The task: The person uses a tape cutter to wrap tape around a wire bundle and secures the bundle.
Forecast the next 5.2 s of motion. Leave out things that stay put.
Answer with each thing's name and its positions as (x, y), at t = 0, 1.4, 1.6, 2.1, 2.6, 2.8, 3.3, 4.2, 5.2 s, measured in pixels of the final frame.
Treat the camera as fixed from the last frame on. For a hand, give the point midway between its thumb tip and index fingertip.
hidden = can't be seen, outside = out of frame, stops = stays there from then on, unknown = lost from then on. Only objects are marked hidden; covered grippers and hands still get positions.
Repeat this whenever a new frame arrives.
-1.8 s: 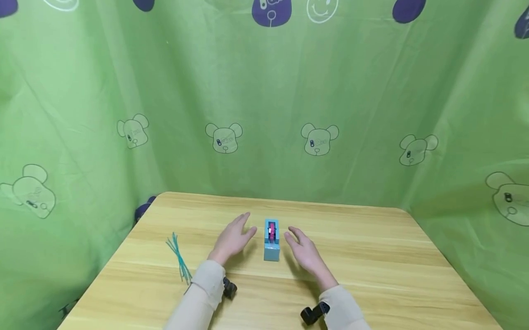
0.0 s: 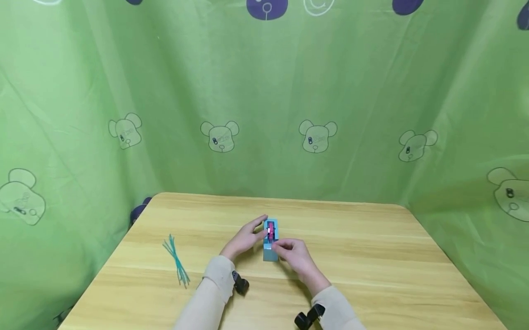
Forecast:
clear adhesive tape strip: (271, 242) (271, 241) (271, 241) (271, 242) (271, 244) (271, 246) (271, 248) (271, 252) (271, 257)
right hand: (285, 243) (285, 241) (284, 241) (285, 246) (285, 251) (284, 253) (284, 256) (283, 263) (284, 271)

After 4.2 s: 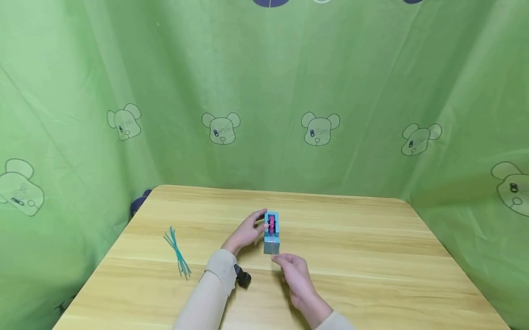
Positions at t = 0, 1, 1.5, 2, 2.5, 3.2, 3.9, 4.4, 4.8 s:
clear adhesive tape strip: (273, 246) (273, 250) (273, 252) (273, 254) stops
right hand: (284, 256) (285, 265) (285, 268) (285, 271) stops

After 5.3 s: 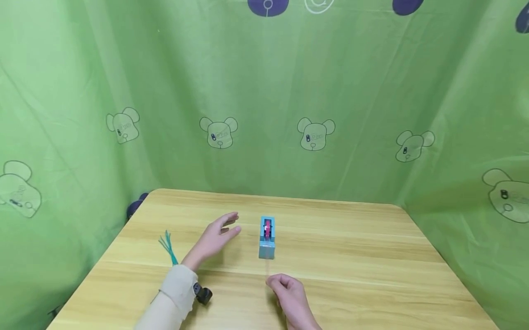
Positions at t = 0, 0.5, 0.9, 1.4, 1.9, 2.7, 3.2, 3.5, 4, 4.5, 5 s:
left hand: (252, 218) (243, 218) (233, 218) (221, 217) (210, 221) (193, 222) (191, 228) (190, 233) (190, 242) (188, 245) (187, 246)

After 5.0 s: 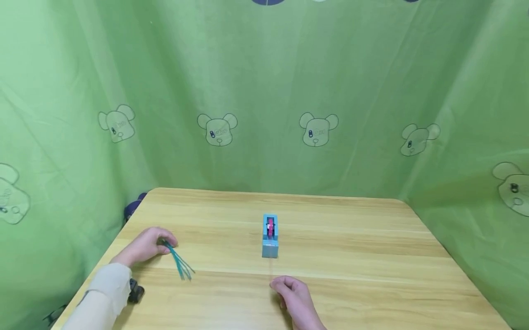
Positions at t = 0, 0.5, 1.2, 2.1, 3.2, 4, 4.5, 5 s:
teal wire bundle: (177, 257) (182, 251) (184, 244) (182, 239) (181, 237) (192, 239) (198, 242) (200, 244)
left hand: (189, 247) (188, 246) (189, 245) (187, 244) (187, 240) (196, 242) (199, 244) (201, 247)

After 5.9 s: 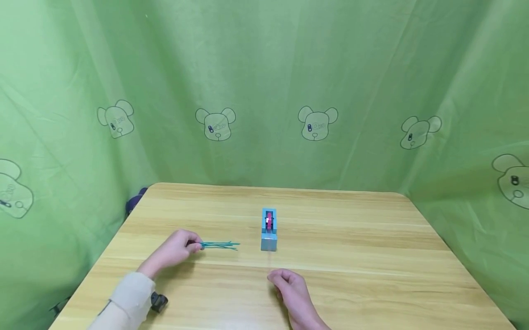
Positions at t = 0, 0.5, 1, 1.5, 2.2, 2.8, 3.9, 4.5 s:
teal wire bundle: (213, 245) (221, 248) (227, 250) (232, 251) (239, 252) (247, 254) (261, 259) (267, 261)
left hand: (214, 246) (222, 249) (227, 251) (232, 252) (241, 251) (247, 255) (259, 259) (264, 262)

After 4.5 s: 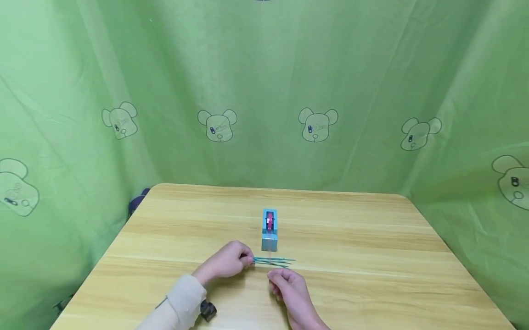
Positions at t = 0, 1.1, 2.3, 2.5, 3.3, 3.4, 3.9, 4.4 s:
teal wire bundle: (267, 260) (279, 266) (282, 269) (283, 269) stops
left hand: (265, 262) (274, 268) (276, 270) (277, 270) (282, 269) stops

